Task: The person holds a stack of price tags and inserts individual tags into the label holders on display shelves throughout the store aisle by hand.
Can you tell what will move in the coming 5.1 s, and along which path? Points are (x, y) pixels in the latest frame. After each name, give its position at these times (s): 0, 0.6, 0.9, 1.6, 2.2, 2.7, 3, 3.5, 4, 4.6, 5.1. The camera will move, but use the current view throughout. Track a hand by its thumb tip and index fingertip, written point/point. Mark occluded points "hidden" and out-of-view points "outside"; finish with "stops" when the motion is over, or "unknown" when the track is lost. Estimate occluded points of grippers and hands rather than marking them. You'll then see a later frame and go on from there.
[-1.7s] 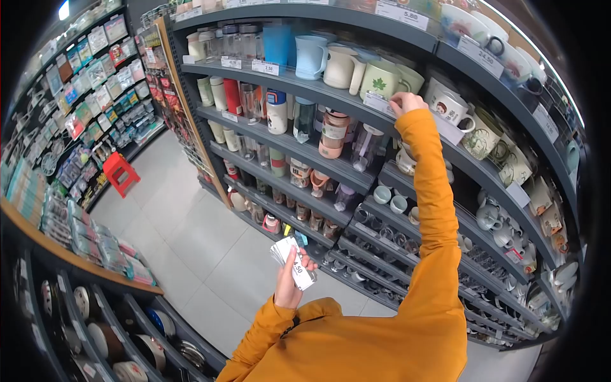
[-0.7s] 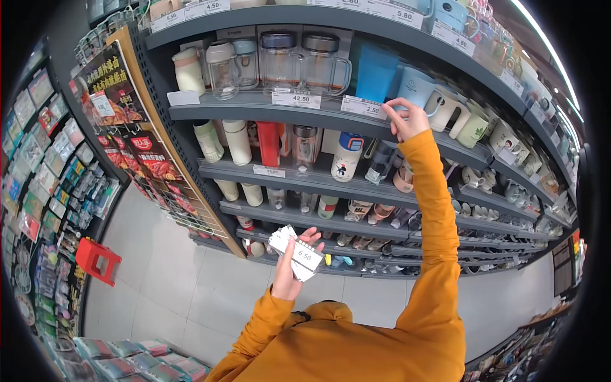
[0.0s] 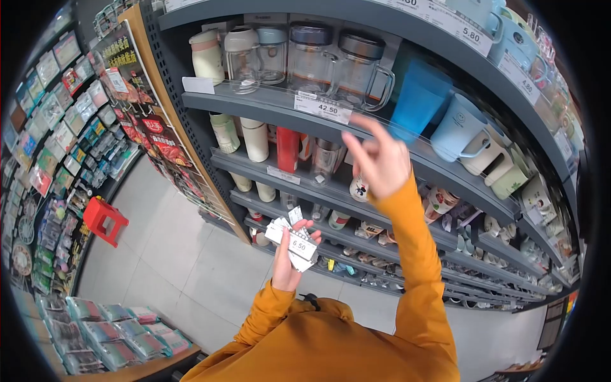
stack of white price tags: (292, 240) (292, 242) (273, 243) (214, 252) (193, 259) (203, 255) (235, 265) (306, 301) (359, 353) (362, 365) (368, 374)
white 42.50 price tag: (323, 108) (309, 206) (275, 243) hidden hidden hidden hidden hidden hidden hidden hidden
white 25.00 price tag: (283, 175) (283, 175) (283, 175) (224, 243) (228, 230) (231, 221) (246, 269) (306, 296) (356, 346) (357, 351) hidden
left hand: (283, 230)/(305, 221) (281, 232)/(298, 232) (275, 235)/(281, 232) (206, 242)/(222, 245) (194, 251)/(203, 248) (202, 250)/(212, 247) (236, 257)/(249, 258) (309, 298)/(326, 293) (367, 351)/(349, 326) (372, 359)/(357, 337) (374, 369)/(361, 349)
right hand: (348, 141)/(353, 126) (334, 215)/(334, 218) (295, 239)/(294, 236) (229, 247)/(233, 250) (246, 200)/(250, 195) (237, 227)/(238, 226) (250, 274)/(249, 270) (318, 313)/(324, 299) (371, 360)/(368, 347) outside/(379, 365) outside/(390, 369)

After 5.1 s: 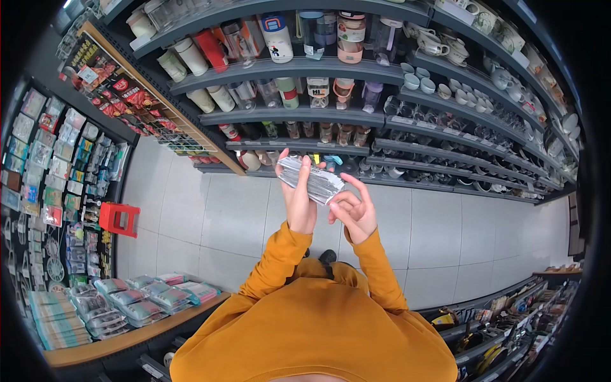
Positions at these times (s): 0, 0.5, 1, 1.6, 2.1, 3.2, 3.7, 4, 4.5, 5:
stack of white price tags: (310, 179) (319, 187) (328, 192) (326, 190) (321, 175) (324, 168) (329, 165) (330, 166) (326, 171) (324, 173)
left hand: (307, 162)/(291, 150) (313, 169)/(312, 162) (314, 173)/(329, 174) (315, 172)/(330, 175) (307, 162)/(322, 160) (302, 151)/(321, 152) (309, 150)/(327, 149) (311, 150)/(329, 149) (303, 154)/(323, 148) (307, 154)/(325, 149)
right hand: (333, 207)/(343, 176) (334, 198)/(349, 181) (334, 191)/(343, 182) (332, 186)/(337, 176) (333, 191)/(333, 182) (341, 201)/(332, 186) (342, 200)/(335, 185) (343, 198)/(335, 185) (340, 207)/(329, 197) (335, 205)/(330, 196)

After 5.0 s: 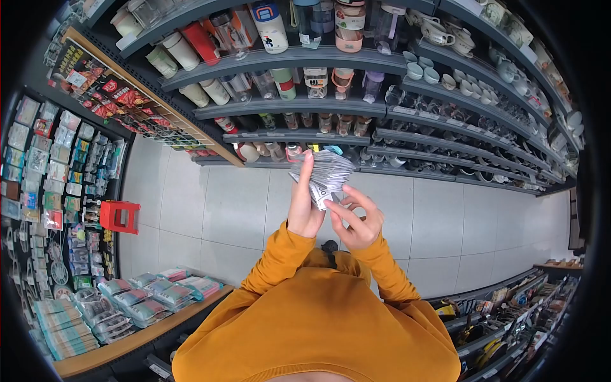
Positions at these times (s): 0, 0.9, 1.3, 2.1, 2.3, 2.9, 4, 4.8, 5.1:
stack of white price tags: (324, 177) (316, 177) (317, 174) (318, 180) (320, 181) (342, 197) (395, 204) (365, 190) (306, 192)
white 25.00 price tag: hidden hidden hidden (316, 178) (320, 179) (338, 191) (391, 197) (367, 186) (313, 187)
left hand: (305, 157)/(324, 150) (309, 160)/(300, 149) (310, 159)/(299, 146) (313, 160)/(318, 136) (315, 156)/(324, 135) (348, 173)/(339, 159) (399, 218)/(405, 181) (374, 193)/(381, 179) (317, 190)/(322, 187)
right hand: (336, 210)/(330, 202) (333, 201)/(341, 194) (329, 199)/(341, 193) (325, 219)/(340, 210) (329, 224)/(343, 212) (355, 200)/(354, 195) (411, 208)/(414, 193) (383, 193)/(392, 182) (332, 189)/(332, 184)

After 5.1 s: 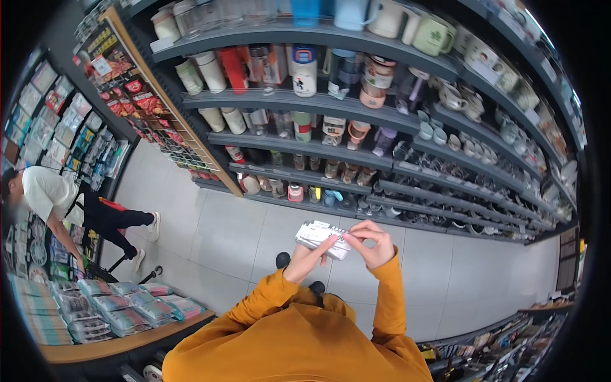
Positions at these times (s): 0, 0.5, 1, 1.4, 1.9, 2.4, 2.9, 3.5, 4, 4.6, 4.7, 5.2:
stack of white price tags: (323, 240) (232, 188) (205, 183) (211, 173) (214, 183) (277, 217) (391, 295) (453, 283) (456, 300) (466, 315) stops
white 6.50 price tag: hidden hidden hidden hidden hidden hidden hidden hidden (457, 300) (467, 316) stops
white 42.50 price tag: hidden (233, 188) (206, 184) (213, 173) (215, 183) (279, 216) (395, 293) (459, 278) (513, 266) (524, 278) stops
white 25.00 price tag: (327, 235) (253, 113) (237, 87) (237, 89) stops
left hand: (333, 239)/(337, 237) (235, 184)/(242, 182) (207, 179)/(214, 179) (211, 173)/(220, 169) (215, 181)/(223, 178) (283, 218)/(287, 216) (400, 299)/(400, 294) (459, 288)/(460, 279) (461, 301)/(460, 292) (472, 315)/(469, 308) stops
right hand: (348, 240)/(348, 236) (260, 112)/(262, 112) (240, 83)/(241, 83) (241, 84)/(243, 84) (235, 90)/(236, 84) (296, 227)/(301, 225) (408, 299)/(409, 299) (465, 288)/(463, 289) (516, 276)/(516, 272) (527, 285)/(528, 279) stops

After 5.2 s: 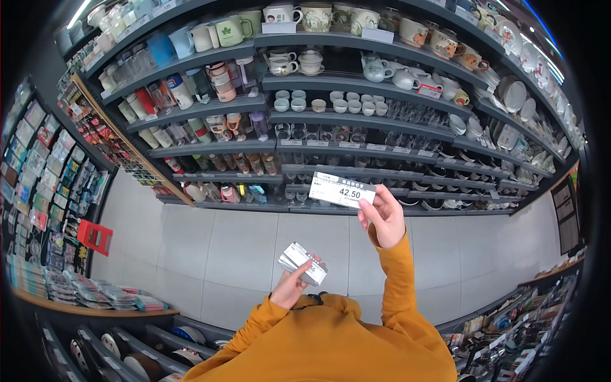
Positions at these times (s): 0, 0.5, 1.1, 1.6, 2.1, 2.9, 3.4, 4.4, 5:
stack of white price tags: (303, 264) (303, 254) (261, 251) (156, 230) (139, 198) (125, 186) (122, 194) (127, 197) (160, 223)
white 6.50 price tag: (305, 264) (310, 257) (214, 243) (158, 230) (140, 197) (125, 185) (123, 193) (128, 196) (171, 200)
white 42.50 price tag: (342, 191) (315, 239) (270, 242) (157, 171) (127, 72) (131, 75) (137, 70) (134, 77) (134, 77)
left hand: (310, 263)/(313, 258) (303, 253)/(310, 243) (266, 250)/(270, 243) (156, 230)/(161, 222) (139, 197)/(144, 192) (124, 186)/(130, 182) (121, 194)/(126, 191) (127, 196)/(132, 195) (157, 227)/(167, 224)
right hand: (362, 202)/(361, 195) (330, 245)/(335, 246) (280, 247)/(283, 237) (161, 170)/(165, 165) (131, 71)/(133, 70) (132, 72)/(136, 68) (137, 69)/(143, 65) (137, 180)/(142, 182) (172, 215)/(177, 212)

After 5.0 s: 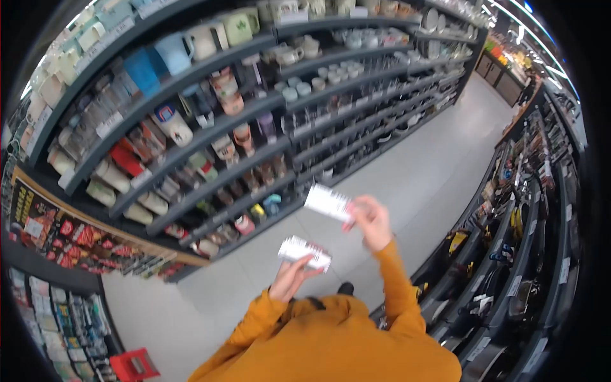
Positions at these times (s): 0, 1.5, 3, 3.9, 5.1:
stack of white price tags: (305, 253) (421, 148) (387, 178) (365, 180) (372, 181)
white 6.50 price tag: (328, 202) (433, 146) (258, 19) (242, 27) (242, 33)
left hand: (309, 258)/(312, 247) (424, 142)/(423, 143) (388, 173)/(381, 170) (366, 176)/(362, 173) (374, 178)/(370, 174)
right hand: (351, 210)/(350, 205) (441, 146)/(438, 140) (270, 15)/(270, 12) (251, 22)/(246, 19) (252, 26)/(247, 25)

